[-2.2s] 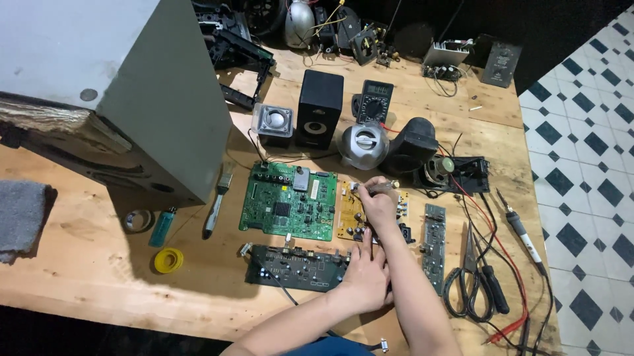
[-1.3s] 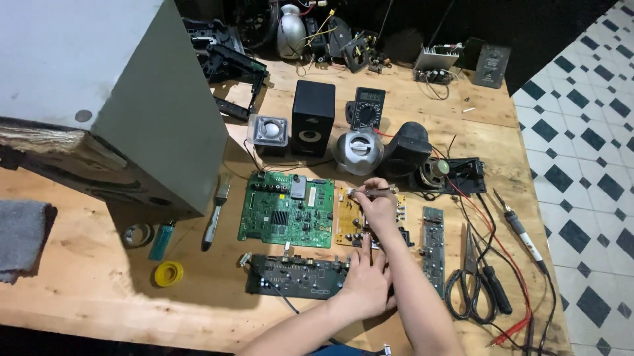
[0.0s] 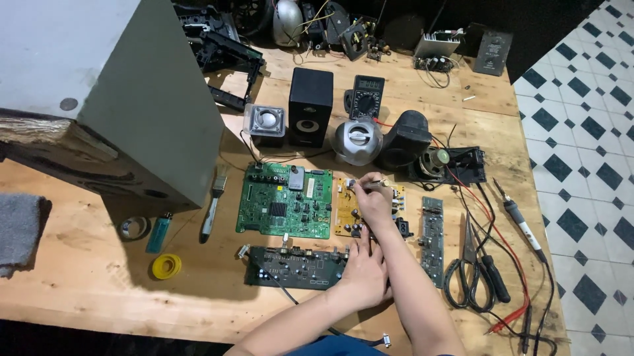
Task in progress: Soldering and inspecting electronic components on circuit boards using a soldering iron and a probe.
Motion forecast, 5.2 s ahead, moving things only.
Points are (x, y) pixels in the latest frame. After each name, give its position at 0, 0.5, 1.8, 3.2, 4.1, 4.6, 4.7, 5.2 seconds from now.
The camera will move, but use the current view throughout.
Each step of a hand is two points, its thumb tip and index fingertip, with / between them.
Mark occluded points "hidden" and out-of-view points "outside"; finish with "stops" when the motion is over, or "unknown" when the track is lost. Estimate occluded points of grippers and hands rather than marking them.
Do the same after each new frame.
right hand: (357, 183)/(362, 184) (362, 183)/(366, 186) (354, 186)/(358, 186) (353, 188)/(356, 189) (362, 185)/(364, 188) (362, 185)/(363, 188) (362, 184)/(367, 186) (370, 188)/(365, 191)

